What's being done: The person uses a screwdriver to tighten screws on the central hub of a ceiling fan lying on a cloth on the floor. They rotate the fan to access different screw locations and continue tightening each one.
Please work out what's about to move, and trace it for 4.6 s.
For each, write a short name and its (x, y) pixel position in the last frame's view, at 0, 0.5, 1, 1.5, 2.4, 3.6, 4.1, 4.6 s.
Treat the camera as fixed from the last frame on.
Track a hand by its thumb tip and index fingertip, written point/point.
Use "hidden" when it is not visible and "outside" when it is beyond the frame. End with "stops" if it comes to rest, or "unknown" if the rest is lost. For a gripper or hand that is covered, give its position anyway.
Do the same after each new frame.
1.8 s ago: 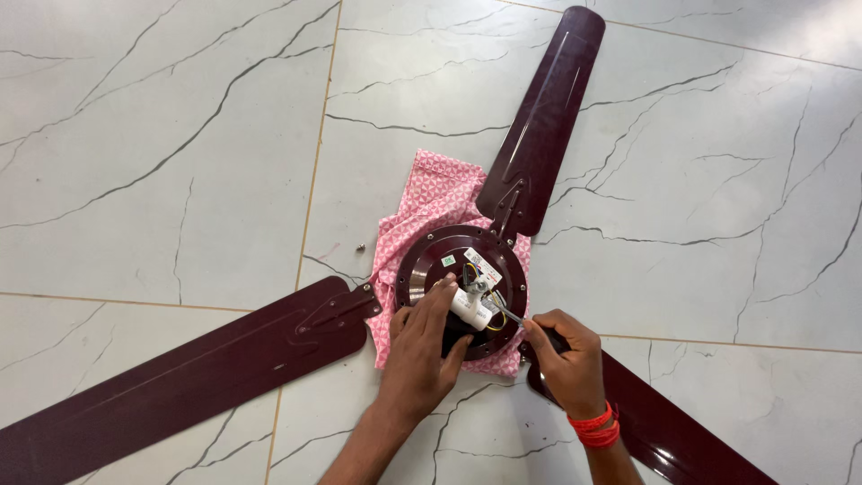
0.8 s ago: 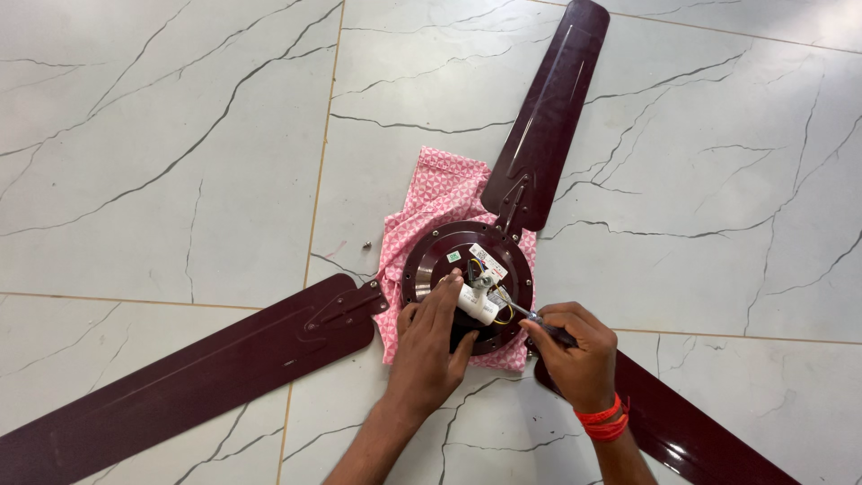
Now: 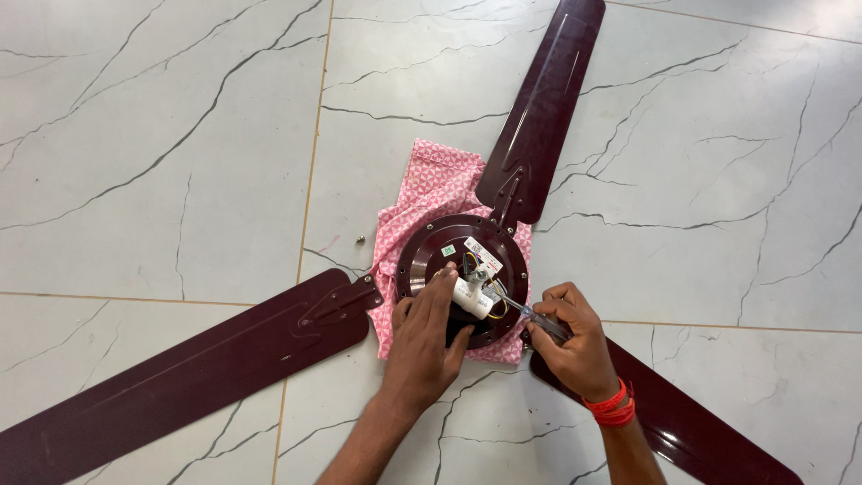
left hand: (468, 332)/(451, 272) (470, 332)/(451, 272) (470, 332)/(452, 274) (469, 331)/(452, 273) (468, 332)/(452, 272) (458, 352)/(431, 281) (456, 361)/(440, 294) (454, 371)/(440, 302)
right hand: (529, 325)/(533, 317) (533, 307)/(540, 312) (548, 308)/(546, 316) (531, 324)/(532, 316) (537, 308)/(543, 306) (519, 325)/(515, 318) (549, 319)/(547, 313) (537, 318)/(542, 317)

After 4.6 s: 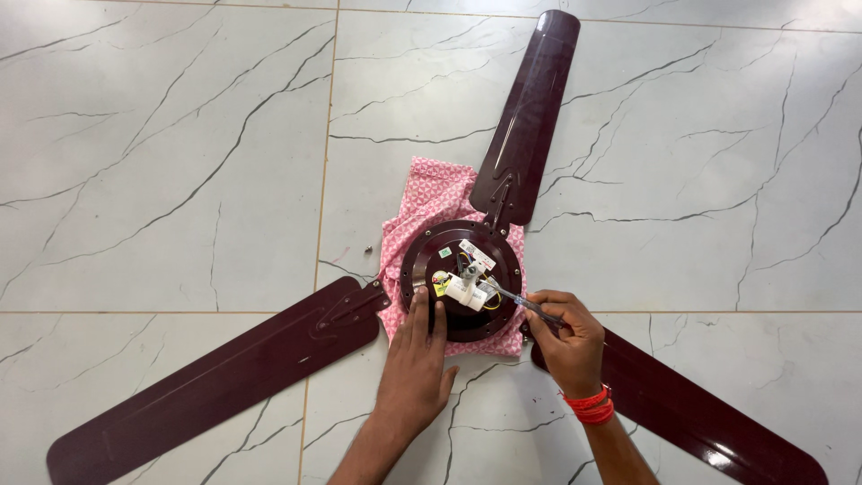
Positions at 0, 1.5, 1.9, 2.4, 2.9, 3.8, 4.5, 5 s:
screwdriver with dark handle: (528, 304) (519, 305) (518, 309) (518, 311) (518, 307) (521, 308) (513, 314) (512, 311)
left hand: (456, 368)/(435, 303) (455, 367)/(434, 302) (454, 361)/(447, 295) (454, 364)/(460, 301) stops
right hand: (530, 312)/(535, 310) (524, 307)/(527, 304) (513, 315)/(523, 309) (511, 317)/(523, 312) (514, 315)/(525, 307) (517, 313)/(521, 305) (525, 305)/(516, 295) (516, 308)/(510, 309)

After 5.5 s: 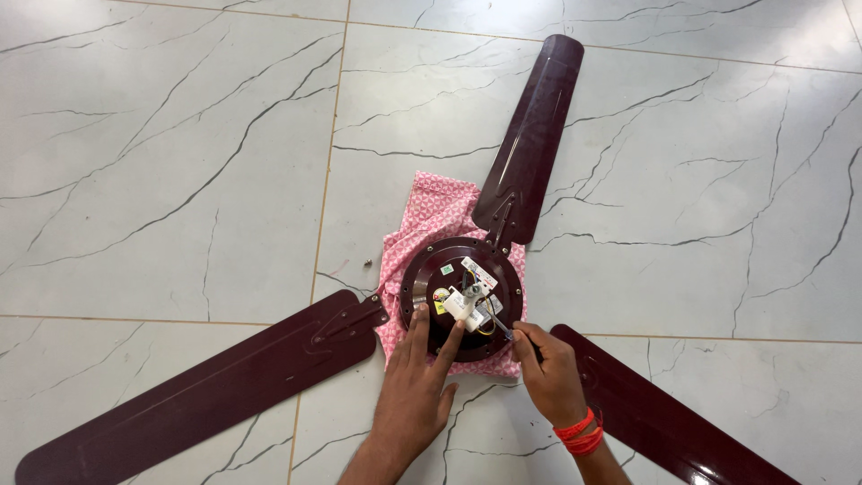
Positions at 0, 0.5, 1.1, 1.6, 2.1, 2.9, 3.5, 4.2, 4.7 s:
screwdriver with dark handle: (510, 334) (514, 334) (517, 334) (526, 329) (524, 336) (522, 333) (519, 332) (538, 318) (504, 350)
left hand: (453, 386)/(460, 321) (454, 387)/(459, 320) (456, 388)/(459, 321) (456, 389)/(456, 321) (453, 388)/(463, 324) (453, 386)/(461, 322) (454, 387)/(462, 323) (456, 377)/(460, 315) (473, 367)/(449, 301)
right hand: (514, 335)/(509, 328) (516, 334)/(515, 326) (511, 339)/(519, 339) (524, 338)/(528, 337) (524, 339)/(530, 344) (539, 327)/(523, 326) (522, 334)/(530, 328) (545, 329)/(539, 317) (495, 352)/(502, 345)

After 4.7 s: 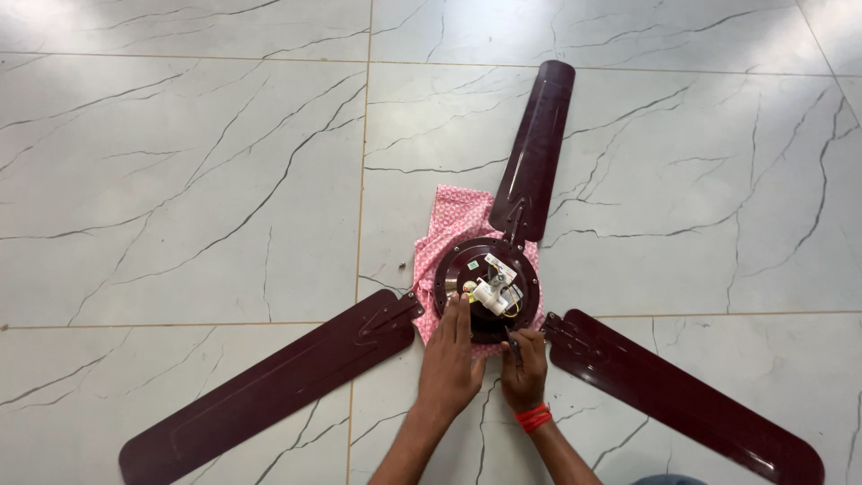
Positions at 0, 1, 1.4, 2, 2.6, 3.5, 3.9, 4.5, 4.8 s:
screwdriver with dark handle: (512, 341) (535, 311) (536, 309) (534, 311) (537, 309) (526, 312) (531, 314) (529, 314) (542, 307)
right hand: (504, 343)/(511, 337) (531, 316)/(536, 313) (539, 316)/(542, 313) (535, 317)/(538, 316) (540, 316)/(545, 311) (533, 313)/(528, 313) (526, 319)/(534, 318) (525, 321)/(531, 316) (538, 315)/(542, 312)

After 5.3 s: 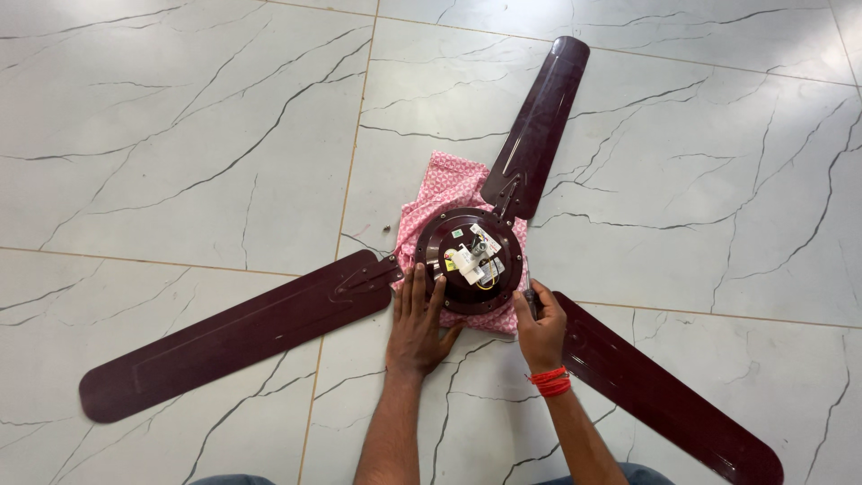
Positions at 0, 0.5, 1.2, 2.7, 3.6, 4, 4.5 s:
screwdriver with dark handle: (529, 292) (507, 308) (506, 308) (501, 318) (496, 318) (501, 321) (506, 314)
loose maroon fan blade: (237, 335) (237, 335) (237, 335) (214, 351) (223, 340) stops
left hand: (465, 325)/(440, 275) (462, 328)/(437, 277) (461, 334)/(430, 282) (380, 297)/(369, 271) (394, 295)/(384, 262) stops
right hand: (517, 293)/(521, 280) (495, 301)/(503, 308) (498, 299)/(511, 301) (490, 311)/(501, 316) (484, 308)/(495, 317) (493, 307)/(499, 317) (500, 300)/(502, 312)

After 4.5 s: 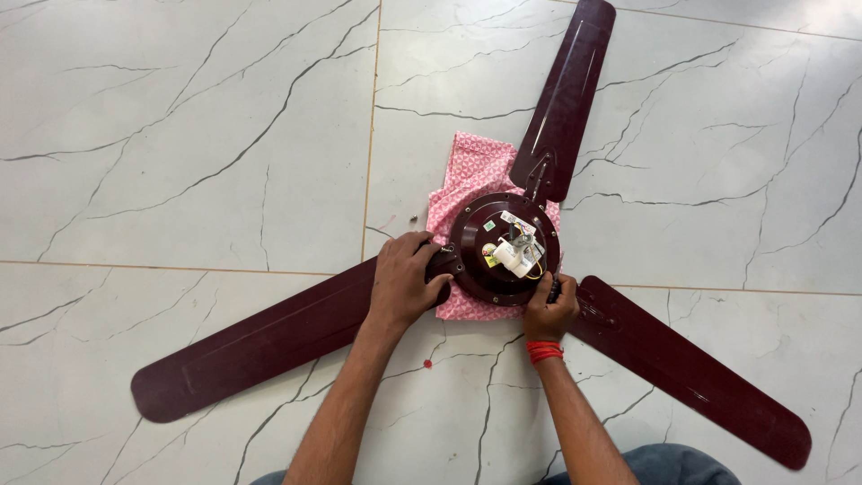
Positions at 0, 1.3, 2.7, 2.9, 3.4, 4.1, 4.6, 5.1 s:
left hand: (447, 277)/(437, 245) (443, 258)/(441, 247) (445, 253)/(452, 248) (445, 253)/(452, 247) (449, 251)/(454, 247) (454, 280)/(452, 245) stops

